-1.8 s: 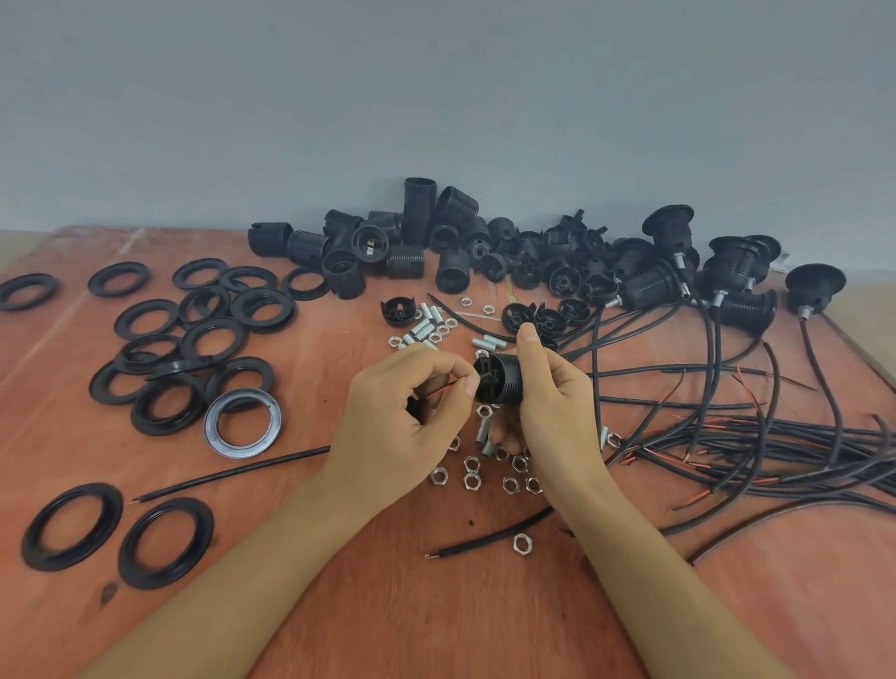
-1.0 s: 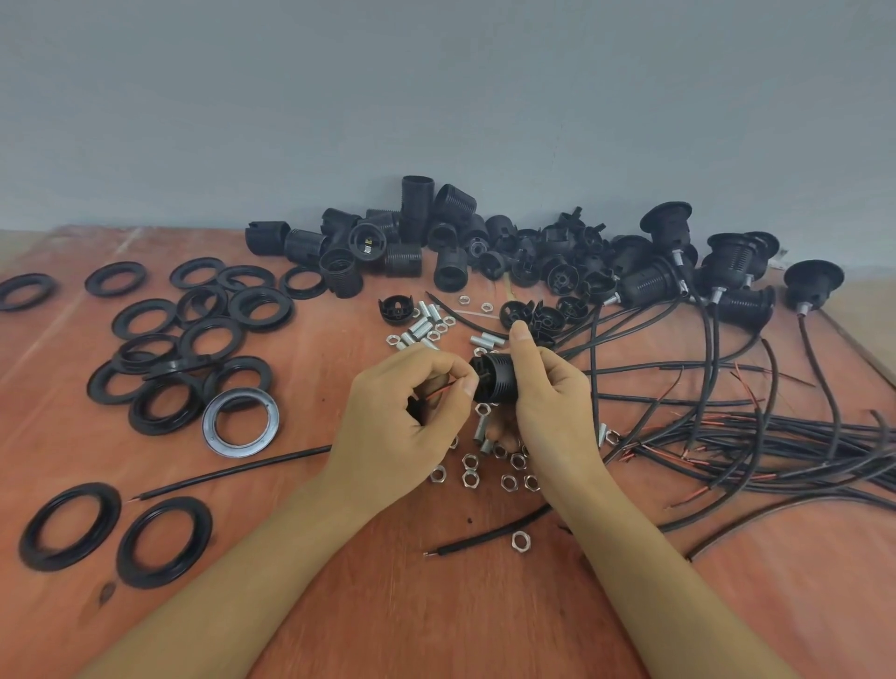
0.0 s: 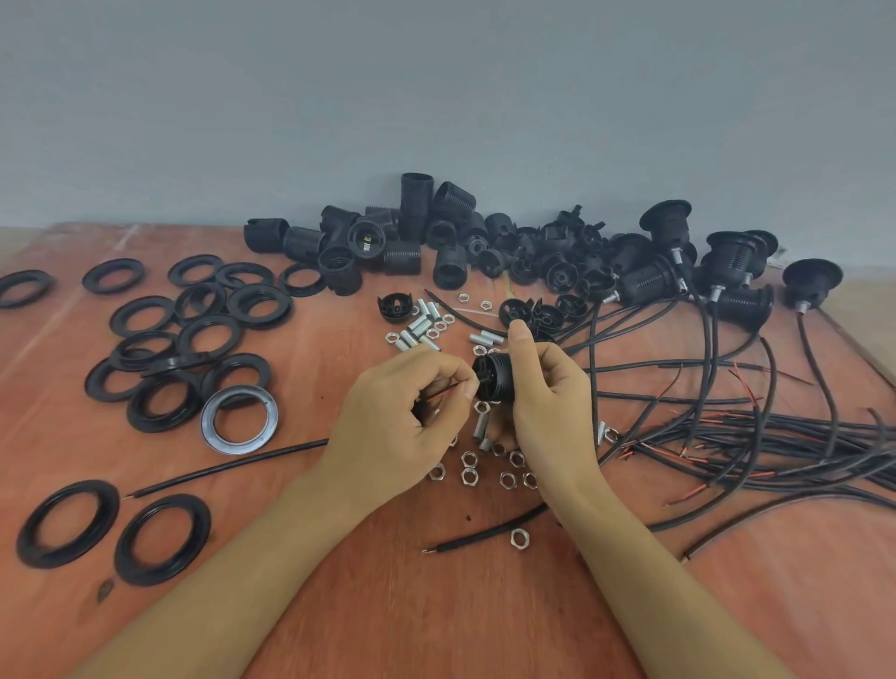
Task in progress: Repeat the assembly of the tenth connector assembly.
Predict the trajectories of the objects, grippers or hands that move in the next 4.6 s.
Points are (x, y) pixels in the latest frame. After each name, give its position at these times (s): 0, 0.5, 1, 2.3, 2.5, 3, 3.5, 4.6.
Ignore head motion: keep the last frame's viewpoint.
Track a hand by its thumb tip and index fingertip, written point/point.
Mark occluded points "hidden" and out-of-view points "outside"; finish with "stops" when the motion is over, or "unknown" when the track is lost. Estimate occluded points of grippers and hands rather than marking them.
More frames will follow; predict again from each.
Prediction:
black threaded lamp socket body: (497, 377) (495, 378) (489, 384) (517, 353) (526, 343) (512, 352) (497, 362) (500, 364)
black socket cap with metal stem: (420, 409) (423, 412) (424, 412) (442, 387) (452, 369) (462, 372) stops
black two-core cable: (260, 456) (261, 455) (260, 456) (272, 456) (279, 449) (273, 445) (257, 452) (256, 455)
left hand: (463, 375)/(467, 386) (468, 378)/(473, 385) (466, 379)/(466, 384) (485, 418)/(470, 340) (474, 388)/(472, 330) (480, 390)/(468, 315) (479, 401)/(470, 326) (482, 394)/(484, 340)
right hand: (514, 323)/(501, 370) (508, 325)/(499, 359) (502, 331)/(497, 365) (539, 314)/(527, 318) (551, 312)/(539, 301) (525, 322)/(519, 303) (502, 338)/(494, 304) (512, 318)/(495, 332)

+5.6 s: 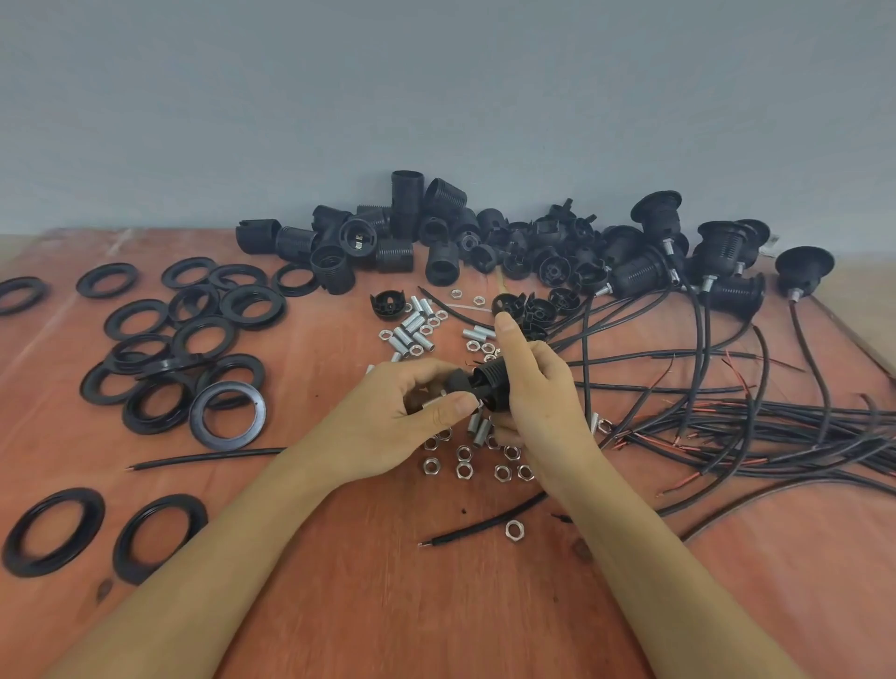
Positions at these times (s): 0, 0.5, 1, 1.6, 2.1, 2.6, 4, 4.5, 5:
black threaded lamp socket body: (493, 384) (490, 392) (492, 394) (485, 390) (495, 378) (499, 378) hidden (486, 389) (475, 351)
black socket cap with metal stem: (459, 385) (458, 394) (458, 393) (456, 392) (459, 381) (458, 379) hidden (450, 393) (440, 365)
black two-core cable: (256, 452) (252, 453) (250, 455) (243, 454) (251, 443) (246, 441) hidden (248, 435) (238, 435)
glossy black shade ring: (227, 414) (227, 414) (227, 414) (227, 414) (227, 414) (227, 414) hidden (369, 241) (519, 322)
left hand: (475, 396)/(487, 381) (475, 406)/(482, 402) (472, 409)/(477, 406) (473, 406)/(480, 390) (473, 401)/(475, 334) (456, 400)/(463, 340) unknown
right hand: (498, 315)/(501, 365) (500, 327)/(494, 373) (502, 325)/(481, 388) (493, 324)/(481, 374) (503, 362)/(508, 317) (456, 367)/(478, 357) unknown

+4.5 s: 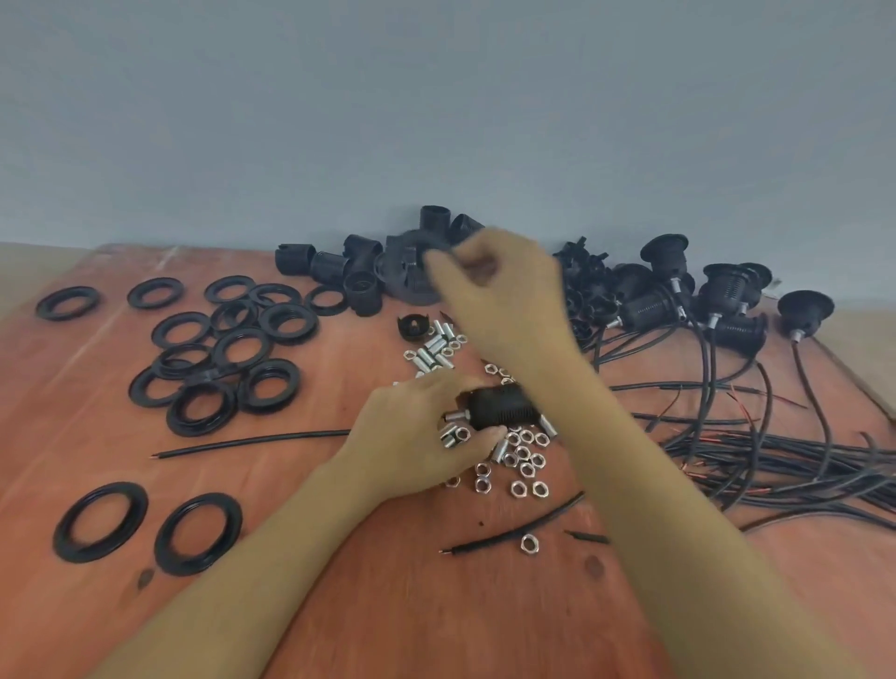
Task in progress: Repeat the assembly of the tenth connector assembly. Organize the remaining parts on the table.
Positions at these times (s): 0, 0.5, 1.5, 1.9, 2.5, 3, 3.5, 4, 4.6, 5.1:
black threaded lamp socket body: (505, 406) (498, 369) (506, 387) (514, 396) (496, 364) (490, 358) (546, 338) (784, 231) (709, 271) (707, 272)
black socket cap with metal stem: (472, 409) (465, 381) (468, 391) (475, 397) (459, 370) (456, 366) (517, 351) (781, 260) (739, 276) (702, 291)
black two-core cable: (287, 437) (280, 436) (284, 432) (288, 414) (276, 411) (277, 410) (316, 411) (782, 431) (724, 374) (756, 423)
glossy black shade ring: (414, 267) (538, 345) (533, 385) (539, 398) (520, 358) (512, 352) (570, 326) (785, 211) (711, 254) (712, 253)
left hand: (498, 425)/(479, 397) (486, 399)/(468, 354) (484, 407)/(478, 365) (482, 419)/(487, 362) (470, 388)/(464, 339) (463, 381)/(462, 336) (450, 366)/(469, 330) (448, 365)/(456, 353) (430, 363)/(439, 349) (419, 380)/(424, 356)
right hand: (436, 251)/(444, 272) (546, 352)/(547, 350) (533, 396)/(526, 340) (541, 367)/(517, 366) (571, 336)/(532, 401) (572, 333)/(545, 418) (534, 336)/(514, 332) (759, 224)/(768, 244) (708, 263)/(732, 226) (469, 350)/(465, 342)

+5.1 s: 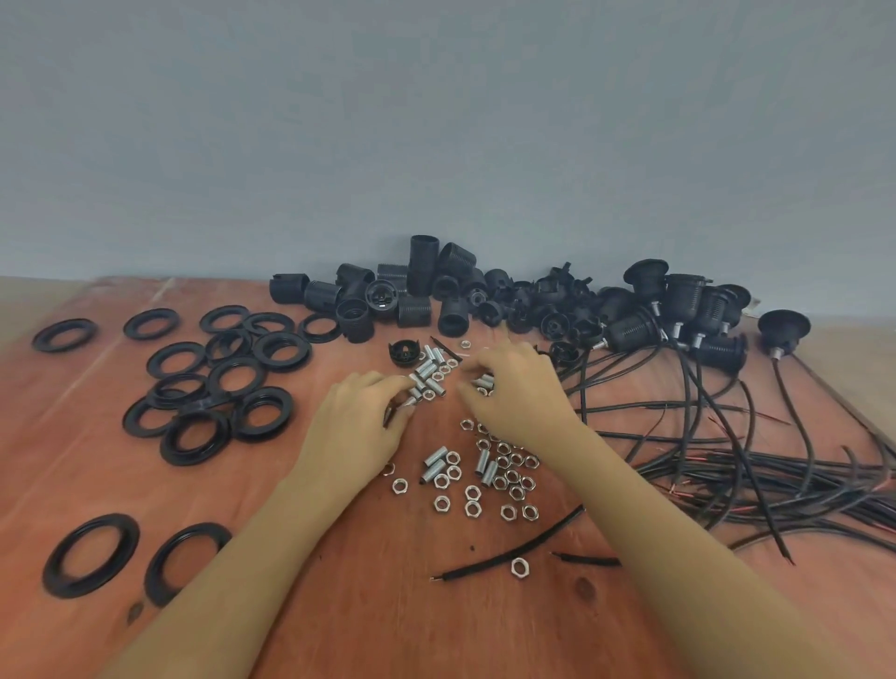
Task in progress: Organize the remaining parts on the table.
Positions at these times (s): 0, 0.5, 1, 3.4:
small threaded metal tube: (440, 375) (441, 375) (453, 374) (454, 394)
small metal hex nut: (414, 393) (414, 391) (428, 397) (446, 393)
left hand: (411, 405)/(415, 381) (411, 403)/(412, 375) (430, 406)/(425, 396) (448, 393)/(449, 379)
right hand: (459, 375)/(455, 367) (449, 376)/(450, 381) (460, 383)/(456, 381) (465, 394)/(452, 390)

